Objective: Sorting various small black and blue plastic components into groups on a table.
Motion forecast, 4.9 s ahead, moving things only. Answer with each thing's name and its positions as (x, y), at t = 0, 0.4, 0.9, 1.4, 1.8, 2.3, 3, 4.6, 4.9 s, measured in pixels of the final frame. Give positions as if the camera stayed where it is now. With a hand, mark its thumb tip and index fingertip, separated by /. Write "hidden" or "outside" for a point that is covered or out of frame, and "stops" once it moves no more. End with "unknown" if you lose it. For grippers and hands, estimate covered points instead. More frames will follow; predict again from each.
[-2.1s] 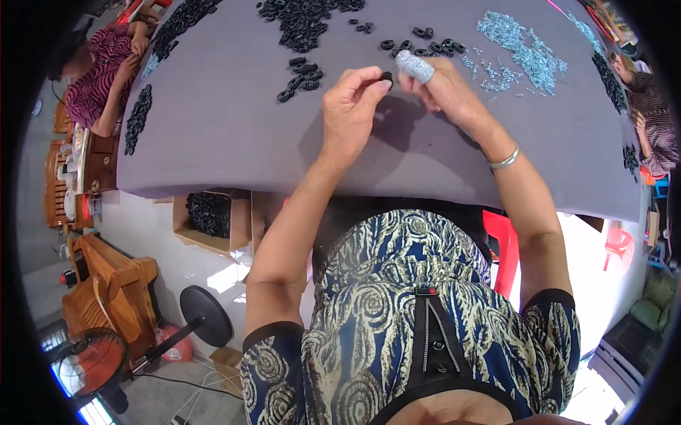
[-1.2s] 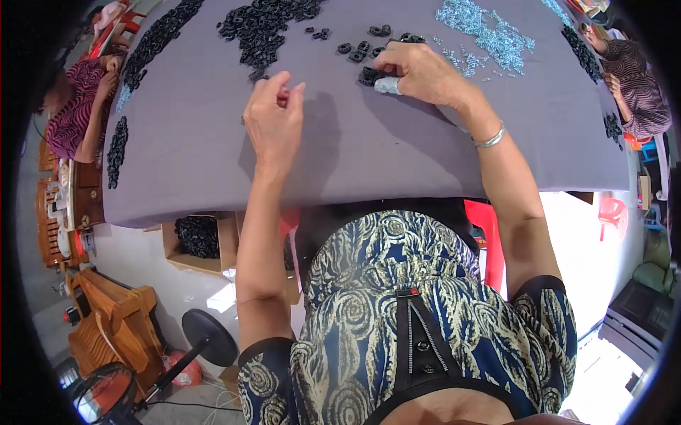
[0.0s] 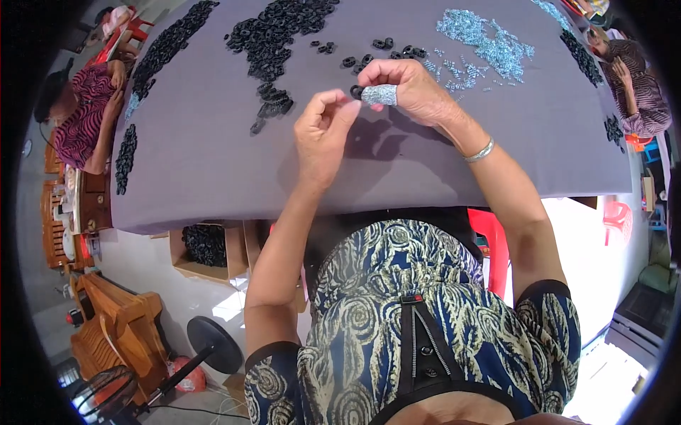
black oval plastic housing: (358, 92) (341, 99) (347, 102) (352, 105) (353, 105) (352, 105) (360, 104) (330, 97) (337, 96)
left hand: (349, 101)/(347, 107) (342, 107)/(340, 94) (348, 106)/(348, 96) (355, 109)/(352, 100) (356, 109)/(354, 101) (356, 109)/(354, 101) (361, 110)/(360, 101) (333, 100)/(328, 89) (336, 100)/(335, 91)
right hand: (364, 94)/(360, 88) (361, 103)/(361, 99) (449, 61)/(437, 52) (425, 72)/(415, 65) (419, 70)/(414, 66) (430, 60)/(417, 53) (405, 77)/(402, 72) (394, 63)/(384, 51) (383, 82)/(367, 72)

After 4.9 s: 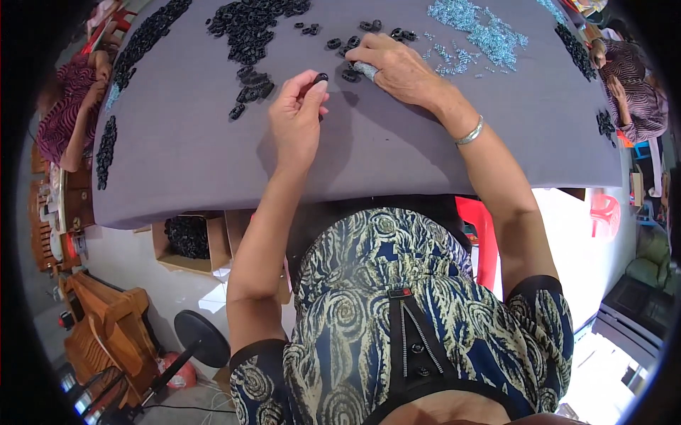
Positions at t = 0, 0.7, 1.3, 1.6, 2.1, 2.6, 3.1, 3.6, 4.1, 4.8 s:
black oval plastic housing: (321, 79) (326, 80) (323, 79) (321, 78) (320, 79) (325, 79) (325, 79) (326, 79) (326, 79) (337, 81)
small black plastic insert: (315, 27) (315, 27) (315, 27) (315, 27) (315, 27) (330, 27) (346, 28) (353, 44) (345, 61) (342, 74)
left hand: (321, 83)/(320, 73) (327, 84)/(324, 73) (323, 83)/(322, 75) (322, 83)/(321, 74) (321, 83)/(320, 74) (326, 85)/(327, 77) (327, 85)/(327, 78) (326, 83)/(324, 74) (327, 84)/(325, 75) (338, 88)/(339, 77)
right hand: (371, 65)/(355, 55) (363, 79)/(358, 72) (399, 40)/(387, 29) (401, 45)/(393, 38) (367, 21)/(356, 17) (318, 22)/(314, 16) (355, 27)/(344, 27) (362, 36)/(349, 39) (355, 55)/(341, 59) (366, 73)/(345, 68)

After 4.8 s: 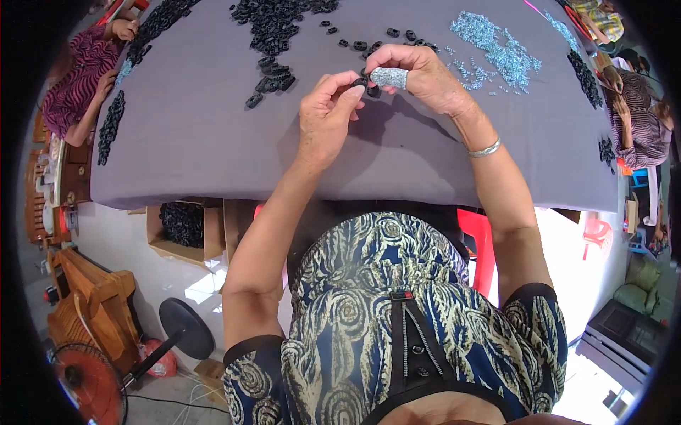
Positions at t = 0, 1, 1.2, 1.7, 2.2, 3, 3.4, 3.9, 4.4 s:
black oval plastic housing: (359, 83) (361, 89) (358, 91) (358, 88) (362, 83) (324, 75) (295, 89) hidden hidden
black oval plastic housing: (368, 72) (368, 72) (368, 72) (368, 72) (368, 72) (368, 72) (368, 72) (370, 70) (363, 87)
left hand: (359, 89)/(361, 79) (361, 96)/(359, 84) (359, 96)/(359, 87) (356, 92)/(357, 82) (359, 90)/(359, 74) (325, 82)/(322, 71) (294, 93)/(290, 87) (338, 85)/(336, 71) (355, 95)/(355, 83)
right hand: (388, 79)/(369, 71) (373, 86)/(370, 80) (374, 86)/(369, 79) (369, 81)/(365, 75) (367, 66)/(373, 95) (396, 37)/(397, 51) (393, 62)/(380, 51) (382, 68)/(370, 57) (367, 92)/(369, 76)

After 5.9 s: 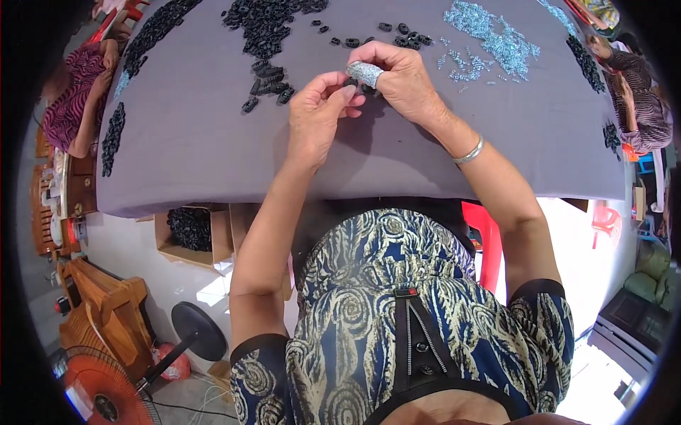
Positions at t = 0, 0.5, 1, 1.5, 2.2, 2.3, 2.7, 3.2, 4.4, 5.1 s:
black oval plastic housing: (351, 84) (335, 75) (331, 75) (334, 76) (346, 80) (346, 80) (346, 85) (348, 86) hidden (300, 89)
small black plastic insert: (335, 41) (335, 41) (335, 41) (337, 37) (351, 73) (350, 74) hidden hidden hidden hidden
left hand: (350, 88)/(351, 77) (335, 79)/(336, 71) (333, 78)/(333, 70) (336, 79)/(337, 71) (345, 85)/(345, 73) (346, 84)/(346, 73) (346, 89)/(345, 76) (349, 89)/(350, 77) (368, 96)/(365, 73) (301, 92)/(297, 87)
right hand: (356, 68)/(351, 66) (360, 72)/(349, 64) (365, 27)/(349, 22) (346, 34)/(335, 29) (358, 66)/(350, 65) (358, 70)/(348, 67) (360, 77)/(352, 77) (360, 81)/(354, 75) (362, 67)/(375, 92) (403, 32)/(406, 76)

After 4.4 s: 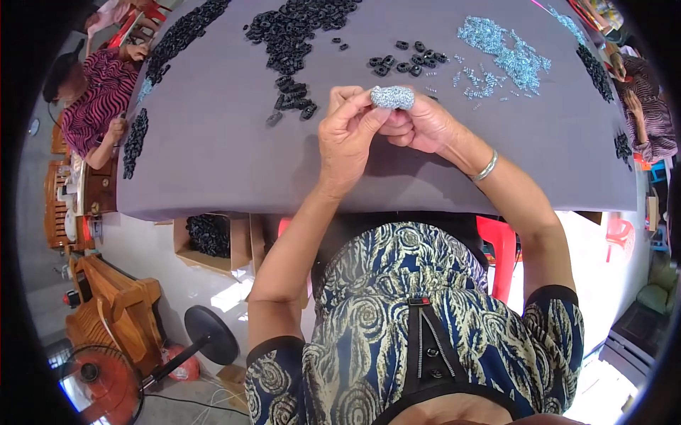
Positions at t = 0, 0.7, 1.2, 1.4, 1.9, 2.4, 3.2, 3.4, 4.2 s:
left hand: (385, 114)/(382, 93) (322, 109)/(318, 104) (338, 101)/(332, 94) (358, 104)/(351, 100) (360, 103)/(354, 99) (360, 102)/(356, 98) (346, 93)/(352, 110) (340, 92)/(344, 119) (329, 90)/(325, 124)
right hand: (379, 88)/(392, 111) (417, 52)/(420, 95) (421, 45)/(428, 88) (420, 46)/(424, 90) (392, 80)/(407, 108) (382, 92)/(409, 113) (378, 93)/(407, 101) (374, 99)/(405, 102) (369, 106)/(401, 105)

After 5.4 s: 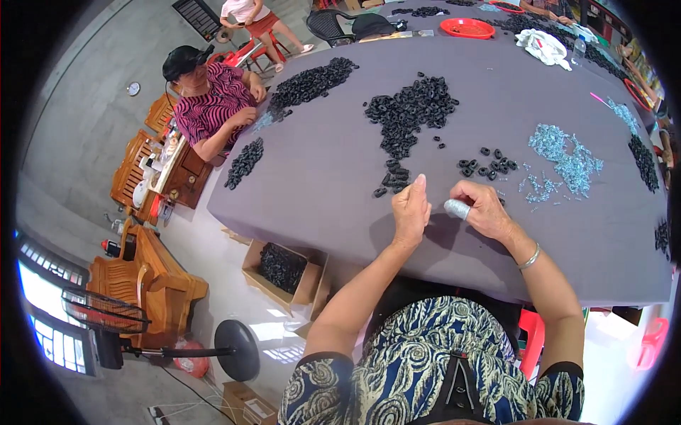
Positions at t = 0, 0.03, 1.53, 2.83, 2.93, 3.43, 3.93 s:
small black plastic insert: (436, 138) (436, 138) (436, 138) (475, 167) stops
left hand: (420, 176)/(417, 202) (420, 177)/(417, 202) (430, 183)/(424, 191) (433, 185)/(427, 191) (433, 185)/(427, 191) (435, 186)/(428, 191) (444, 190)/(437, 188)
right hand: (448, 205)/(459, 202) (447, 208)/(459, 204) (465, 146)/(450, 137) (484, 169)/(477, 163) (483, 166)/(475, 160) (491, 176)/(482, 169) (482, 172)/(478, 165)

